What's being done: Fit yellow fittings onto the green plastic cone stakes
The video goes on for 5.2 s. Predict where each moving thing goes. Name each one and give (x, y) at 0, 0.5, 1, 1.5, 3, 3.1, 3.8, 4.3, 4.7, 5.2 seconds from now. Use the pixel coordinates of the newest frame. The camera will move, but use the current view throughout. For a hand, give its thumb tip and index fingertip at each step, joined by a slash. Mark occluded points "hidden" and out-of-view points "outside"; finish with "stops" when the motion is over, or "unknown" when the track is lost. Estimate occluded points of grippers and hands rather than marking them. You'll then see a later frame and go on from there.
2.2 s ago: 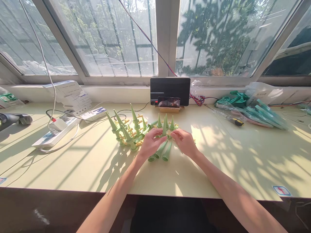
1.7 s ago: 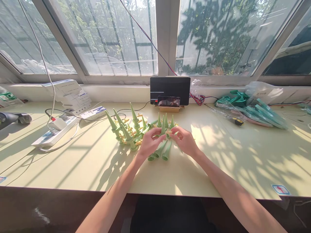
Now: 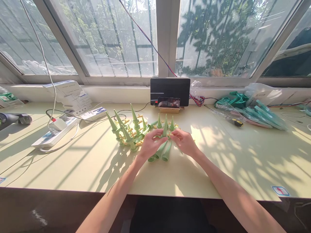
green plastic cone stake: (165, 129) (165, 129) (166, 130) (165, 128) (166, 131) (166, 131) (167, 131) (167, 130) (168, 128) (185, 131)
right hand: (171, 136)/(172, 138) (171, 134)/(173, 139) (172, 135)/(175, 142) (170, 136)/(170, 137) (170, 137)/(170, 140) (170, 137)/(170, 140) (171, 136)/(171, 140) (171, 136)/(171, 140) (171, 134)/(172, 138) (188, 131)/(189, 133)

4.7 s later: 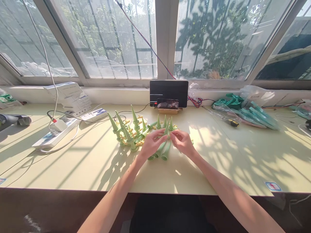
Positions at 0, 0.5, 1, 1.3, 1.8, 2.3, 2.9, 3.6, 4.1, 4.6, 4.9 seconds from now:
green plastic cone stake: (167, 129) (183, 131) (185, 137) (184, 141) (185, 142) hidden hidden hidden hidden hidden hidden
green plastic cone stake: (166, 151) (166, 151) (166, 151) (166, 151) (166, 151) (166, 151) (165, 153) (166, 138) (167, 134) stops
left hand: (168, 136)/(167, 130) (165, 135)/(165, 138) (162, 134)/(163, 139) (162, 134)/(163, 139) (162, 134)/(163, 139) (162, 134)/(162, 140) (162, 134)/(161, 142) (164, 133)/(166, 137) (169, 139)/(169, 134) (166, 137)/(173, 135) (170, 141)/(173, 136)
right hand: (170, 134)/(171, 138) (187, 131)/(187, 134) (189, 137)/(189, 139) (188, 139)/(188, 140) (187, 136)/(189, 136) (165, 148)/(168, 148) (164, 157)/(165, 157) (169, 141)/(165, 137) (168, 141)/(168, 131) (168, 141)/(171, 130) (167, 142)/(169, 132)

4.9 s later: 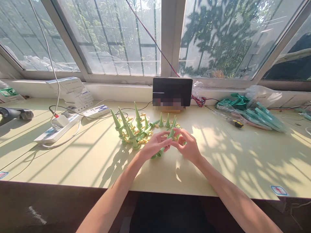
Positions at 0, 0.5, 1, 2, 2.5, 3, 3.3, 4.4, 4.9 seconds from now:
green plastic cone stake: (172, 131) (165, 122) (155, 116) (154, 117) (167, 122) (167, 122) (169, 125) (171, 129) (169, 128)
small yellow fitting: hidden hidden hidden (157, 139) (176, 133) (174, 132) (173, 132) (174, 136) (172, 134)
left hand: (173, 140)/(177, 135) (165, 132)/(167, 127) (157, 123)/(159, 121) (156, 123)/(159, 122) (170, 131)/(169, 128) (168, 132)/(166, 127) (170, 135)/(170, 130) (171, 139)/(170, 132) (170, 134)/(171, 133)
right hand: (170, 141)/(172, 131) (173, 138)/(175, 128) (166, 136)/(163, 138) (161, 142)/(163, 145) (177, 133)/(178, 133) (177, 132)/(174, 133) (177, 133)/(174, 134) (176, 135)/(175, 139) (175, 136)/(173, 136)

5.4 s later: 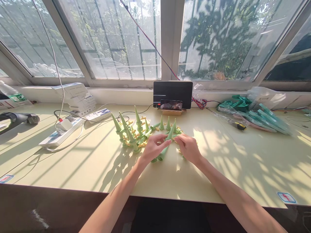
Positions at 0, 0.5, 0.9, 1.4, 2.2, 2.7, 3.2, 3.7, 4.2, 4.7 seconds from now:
green plastic cone stake: (171, 133) (173, 132) (172, 133) (171, 134) (171, 134) (172, 134) (172, 134) (171, 134) (160, 140) (158, 147)
left hand: (172, 141)/(171, 138) (172, 142)/(172, 136) (172, 142)/(172, 138) (173, 142)/(174, 145) (174, 143)/(169, 151) (174, 143)/(172, 146) (173, 142)/(169, 148) (167, 136)/(169, 137) (154, 128)/(158, 132) (153, 127)/(158, 131)
right hand: (177, 137)/(180, 147) (175, 135)/(178, 144) (175, 137)/(177, 144) (176, 138)/(176, 145) (176, 139)/(178, 147) (175, 138)/(177, 146) (175, 139)/(180, 147) (175, 137)/(177, 144) (164, 139)/(168, 148) (161, 140)/(168, 147)

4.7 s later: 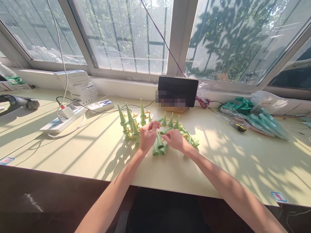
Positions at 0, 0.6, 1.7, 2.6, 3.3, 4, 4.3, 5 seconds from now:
green plastic cone stake: (160, 141) (160, 144) hidden hidden (160, 140) (161, 135) (162, 130) (165, 128)
left hand: (158, 121)/(162, 125) (156, 121)/(161, 126) (169, 132)/(169, 133) (168, 134)/(165, 138) (165, 141)/(165, 139) (166, 136)/(167, 130) (167, 133)/(168, 125) (169, 134)/(167, 121)
right hand: (163, 135)/(169, 142) (158, 131)/(156, 132) (175, 127)/(176, 129) (175, 132)/(176, 132) (175, 130)/(175, 132) (176, 131)/(175, 132) (175, 132)/(173, 132) (173, 133)/(172, 134)

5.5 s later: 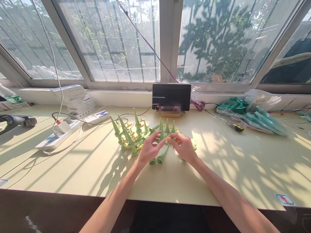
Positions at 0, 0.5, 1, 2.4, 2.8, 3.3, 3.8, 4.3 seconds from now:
right hand: (169, 139)/(169, 139) (169, 140)/(168, 140) (171, 138)/(173, 147) (170, 140)/(170, 143) (171, 138)/(173, 149) (169, 141)/(171, 143) (171, 138)/(173, 146) (169, 141)/(169, 143)

